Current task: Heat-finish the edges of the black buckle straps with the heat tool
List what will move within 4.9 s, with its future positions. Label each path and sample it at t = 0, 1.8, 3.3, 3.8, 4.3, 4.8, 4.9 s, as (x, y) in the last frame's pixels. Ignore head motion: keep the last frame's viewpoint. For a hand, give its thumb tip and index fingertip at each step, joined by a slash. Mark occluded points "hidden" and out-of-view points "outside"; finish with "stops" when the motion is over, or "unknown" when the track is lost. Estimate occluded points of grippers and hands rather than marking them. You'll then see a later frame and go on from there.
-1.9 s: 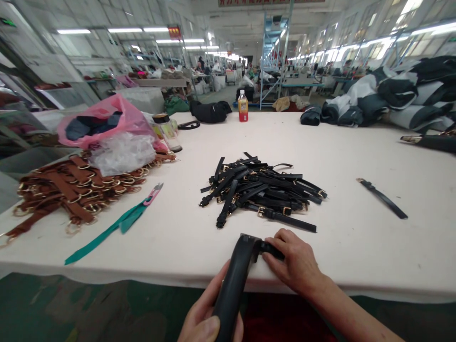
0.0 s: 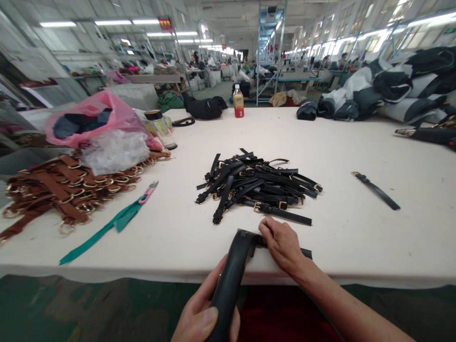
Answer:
black handheld heat tool: (230, 280) (233, 278) hidden (255, 269) (246, 269) (240, 273) (243, 272)
black strap with gold buckle: (265, 243) (280, 245) (285, 246) (285, 247) (283, 249) (280, 247) (278, 247)
right hand: (262, 226)/(262, 234) (280, 251)/(278, 244) (280, 250)/(280, 248) (280, 251)/(280, 247) (279, 251)/(277, 249) stops

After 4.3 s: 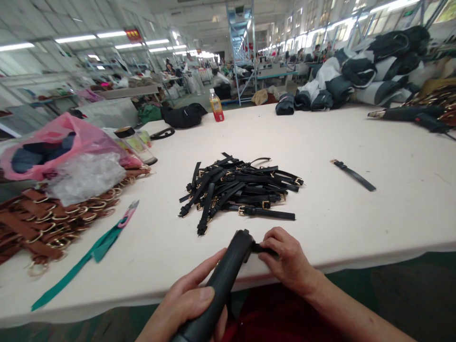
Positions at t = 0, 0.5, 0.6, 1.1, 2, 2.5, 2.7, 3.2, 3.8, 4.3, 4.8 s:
black handheld heat tool: (222, 282) (216, 287) (219, 286) (226, 284) (221, 286) (218, 285) (209, 285) (209, 282) (211, 270) (213, 273) (210, 274)
black strap with gold buckle: (267, 251) (264, 250) (262, 251) (266, 248) (266, 253) (265, 252) (262, 246) (257, 239) stops
left hand: (213, 284)/(226, 250) (202, 298)/(217, 260) (205, 305)/(219, 259) (214, 303)/(223, 259) (210, 302)/(222, 257) (207, 297)/(217, 257) (194, 299)/(206, 261) (193, 295)/(206, 258) (204, 270)/(215, 241) (202, 282)/(210, 249) (199, 280)/(212, 249)
right hand: (264, 253)/(261, 252) (263, 252)/(262, 250) (262, 254)/(262, 250) (262, 251)/(261, 251) (261, 253)/(262, 253) (261, 252)/(260, 250) (262, 246)/(256, 234) (258, 242)/(256, 233) (258, 241)/(256, 238) (258, 242)/(255, 233) (261, 242)/(261, 239)

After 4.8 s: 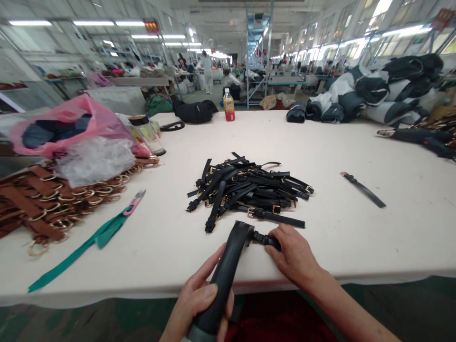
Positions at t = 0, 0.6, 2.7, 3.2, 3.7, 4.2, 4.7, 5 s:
black handheld heat tool: (224, 273) (222, 275) hidden (217, 293) (216, 295) (216, 298) stops
black strap with gold buckle: (271, 242) (267, 238) (357, 193) stops
black strap with gold buckle: (276, 218) (276, 218) (259, 249) (259, 250) (259, 248) (261, 248) (256, 248) (256, 246)
right hand: (271, 246)/(270, 242) (260, 242)/(259, 237) (253, 253)/(254, 253) (256, 254)/(257, 252) (252, 252)/(253, 253) (255, 254)/(251, 247) stops

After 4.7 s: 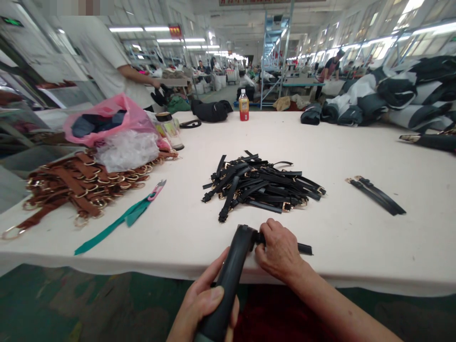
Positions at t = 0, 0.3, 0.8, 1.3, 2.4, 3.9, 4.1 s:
black handheld heat tool: (229, 276) (231, 277) (234, 280) (236, 278) (237, 278) (236, 263) (237, 262)
black strap with gold buckle: (265, 240) (264, 239) (272, 245) (273, 243) (270, 243) (281, 243) (280, 243)
left hand: (223, 280)/(228, 249) (224, 281)/(230, 250) (226, 285)/(233, 252) (227, 283)/(231, 252) (226, 290)/(233, 257) (240, 251)/(243, 229) (240, 250)/(244, 231)
right hand: (264, 244)/(263, 240) (266, 243)/(263, 238) (272, 247)/(271, 244) (270, 243)/(266, 244) (264, 226)/(266, 231) (280, 248)/(274, 243) (279, 248)/(273, 242)

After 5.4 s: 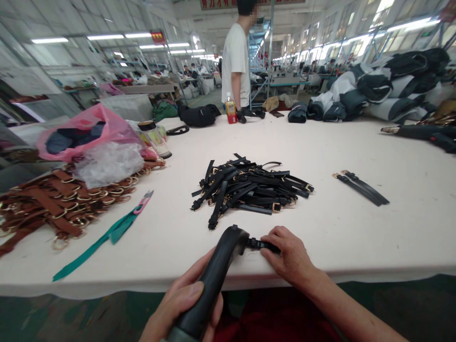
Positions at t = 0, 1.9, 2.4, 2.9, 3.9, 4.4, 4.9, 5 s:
black handheld heat tool: (212, 277) (249, 278) (235, 273) (249, 275) (235, 279) (228, 282) (239, 282) (240, 282)
left hand: (203, 274)/(216, 251) (241, 304)/(239, 259) (225, 286)/(227, 254) (247, 285)/(243, 248) unknown
right hand: (266, 249)/(261, 243) (269, 247)/(265, 235) (271, 248)/(270, 235) (270, 248)/(272, 241) (266, 248)/(261, 244) (262, 237)/(263, 242) (261, 230)/(264, 239) (263, 229)/(264, 238)

